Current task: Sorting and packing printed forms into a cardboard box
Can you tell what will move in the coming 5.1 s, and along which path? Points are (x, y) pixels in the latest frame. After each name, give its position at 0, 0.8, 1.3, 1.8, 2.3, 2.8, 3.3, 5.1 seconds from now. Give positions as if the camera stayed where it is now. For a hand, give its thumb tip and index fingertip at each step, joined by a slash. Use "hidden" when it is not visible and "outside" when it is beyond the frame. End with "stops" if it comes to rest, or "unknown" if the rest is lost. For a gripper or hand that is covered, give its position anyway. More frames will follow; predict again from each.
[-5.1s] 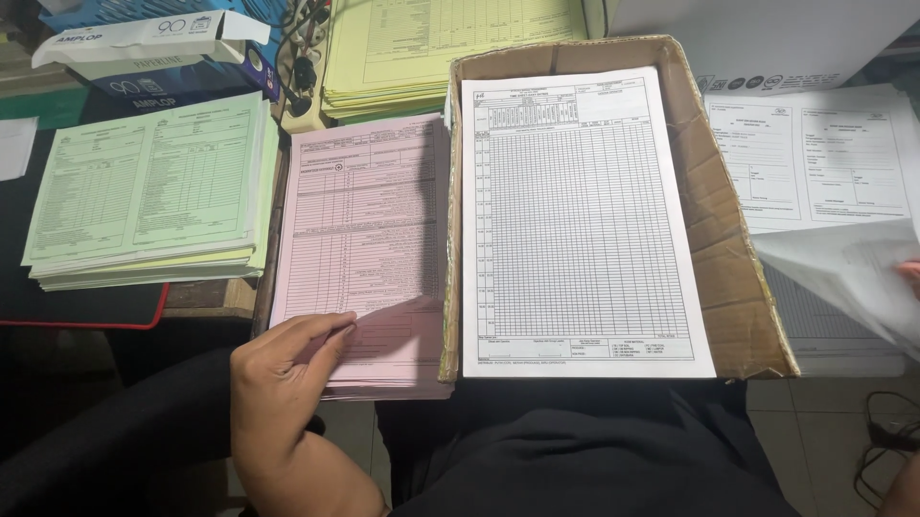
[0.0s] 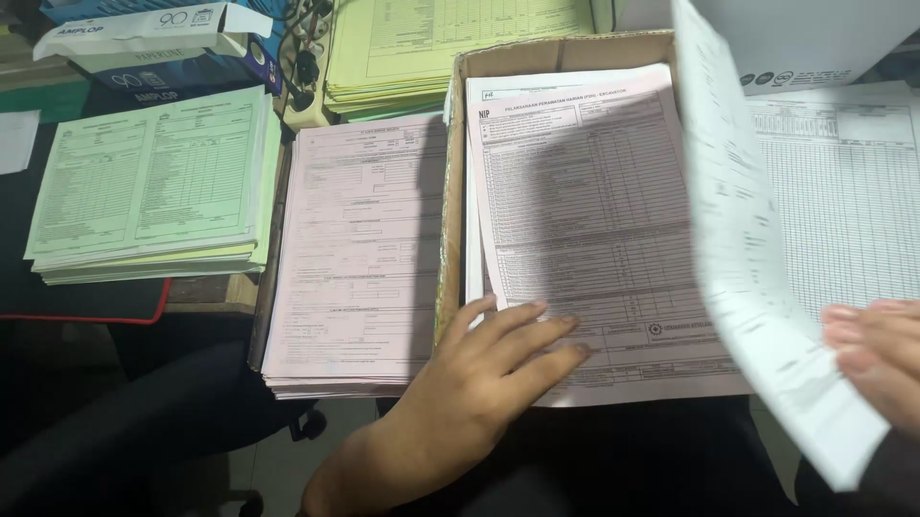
pink form with dense table: (589, 241) (603, 390) (603, 390) hidden hidden hidden hidden hidden
white four-panel form: (755, 258) (586, 227) (582, 214) stops
left hand: (546, 373)/(578, 355) (490, 352)/(507, 348) (475, 420)/(441, 278) (531, 394)/(497, 298) (526, 387)/(485, 293) (413, 403)/(402, 321) (393, 383)/(395, 364) (330, 311)/(309, 304)
right hand: (848, 385)/(832, 345) (707, 380)/(689, 359) (834, 322)/(799, 286) (749, 345)/(752, 263) (791, 338)/(810, 248) (773, 361)/(775, 260) (781, 368)/(776, 292) unknown

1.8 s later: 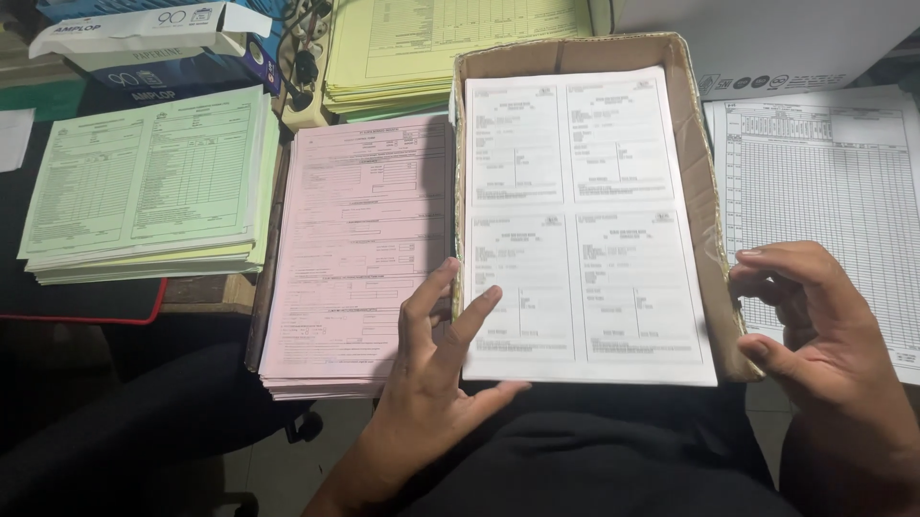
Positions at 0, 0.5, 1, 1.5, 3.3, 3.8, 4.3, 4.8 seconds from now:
pink sectioned form: (359, 241) (359, 241) (359, 241) (362, 242) (364, 233) (499, 254) (556, 210) (476, 238)
white grid form: (819, 213) (819, 213) (819, 213) (837, 219) hidden hidden (729, 185) (599, 222)
left hand: (529, 393)/(495, 297) (524, 385)/(484, 293) (411, 403)/(401, 322) (391, 383)/(393, 364) (328, 311)/(308, 305) (529, 398)/(540, 391) (604, 373)/(623, 354) (614, 370)/(621, 367)
right hand: (741, 342)/(743, 262) (781, 335)/(798, 247) (764, 359)/(765, 260) (772, 366)/(767, 292) unknown

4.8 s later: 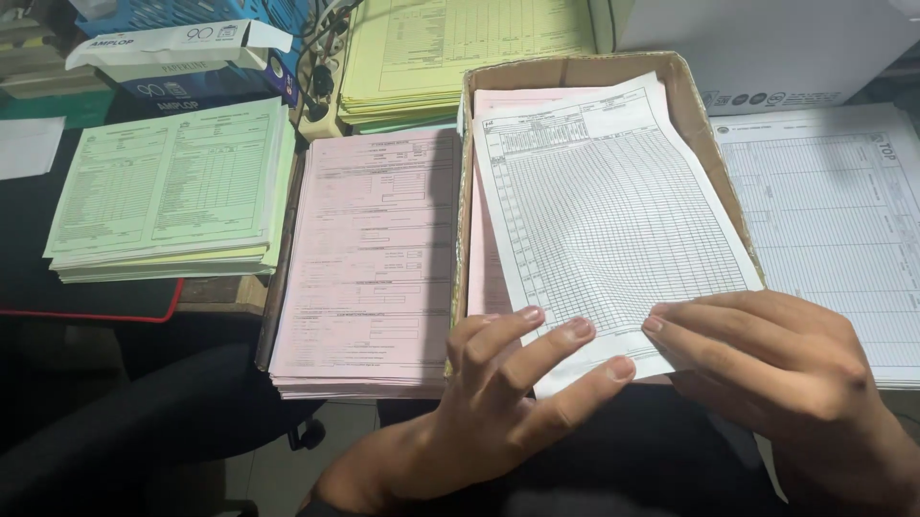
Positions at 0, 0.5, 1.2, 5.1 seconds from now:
white grid form: (604, 230) (587, 223) (584, 224) hidden
pink sectioned form: (371, 251) (371, 251) (371, 251) (580, 219)
shallow cardboard box: (621, 220) (621, 220) (602, 216) (610, 214)
left hand: (617, 374)/(624, 369) (485, 366)/(502, 335) (529, 383)/(473, 263) (595, 367)/(596, 370)
right hand: (659, 361)/(654, 329) (699, 369)/(697, 325) (752, 312)/(744, 234) unknown

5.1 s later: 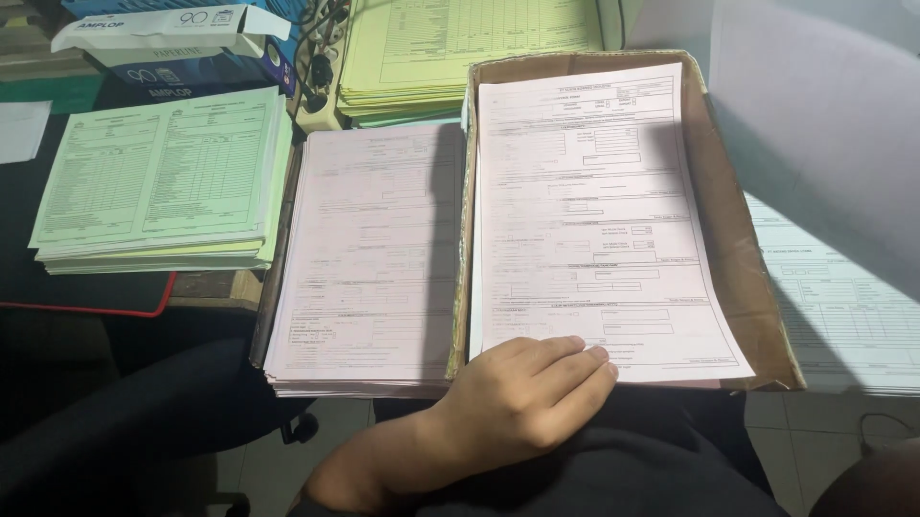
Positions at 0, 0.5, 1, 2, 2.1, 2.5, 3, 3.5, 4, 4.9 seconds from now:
pink sectioned form: (592, 218) (537, 351) stops
white TOP form: hidden (643, 199) (600, 226) (592, 207) (591, 207) (587, 206) (590, 211) (593, 204) stops
left hand: (604, 370)/(604, 373) (566, 411)/(562, 393) (523, 362)/(492, 282) (495, 375)/(491, 272) (496, 374)/(492, 272) (493, 376)/(492, 272) (485, 372)/(487, 273) (430, 354)/(455, 243) (398, 339)/(409, 237) (447, 361)/(422, 237)

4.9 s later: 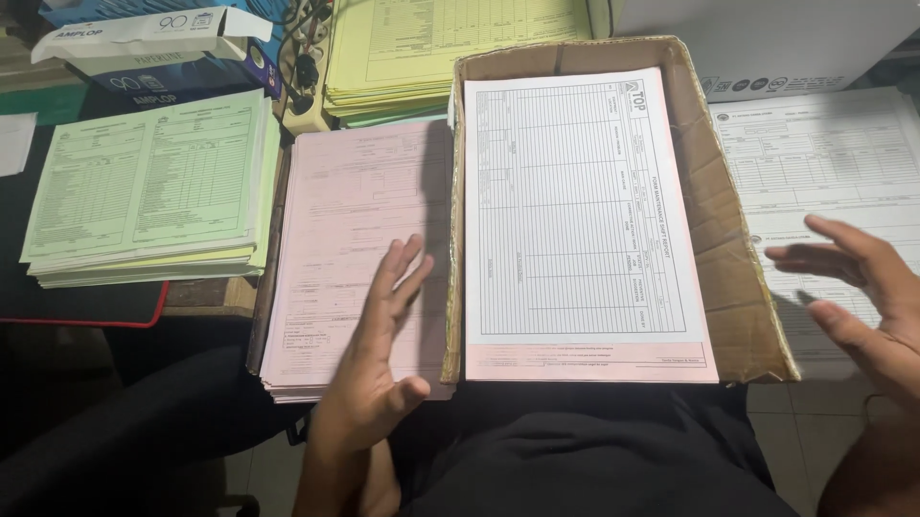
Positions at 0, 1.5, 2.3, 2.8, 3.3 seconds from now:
pink sectioned form: (354, 241) (364, 242) (531, 248) (524, 243) (479, 241)
white two-section form: (831, 208) hidden hidden hidden (630, 260)
left hand: (429, 379)/(405, 247) (350, 335)/(349, 327) (587, 420)/(596, 410) (629, 375)/(619, 376) (558, 353)/(578, 350)

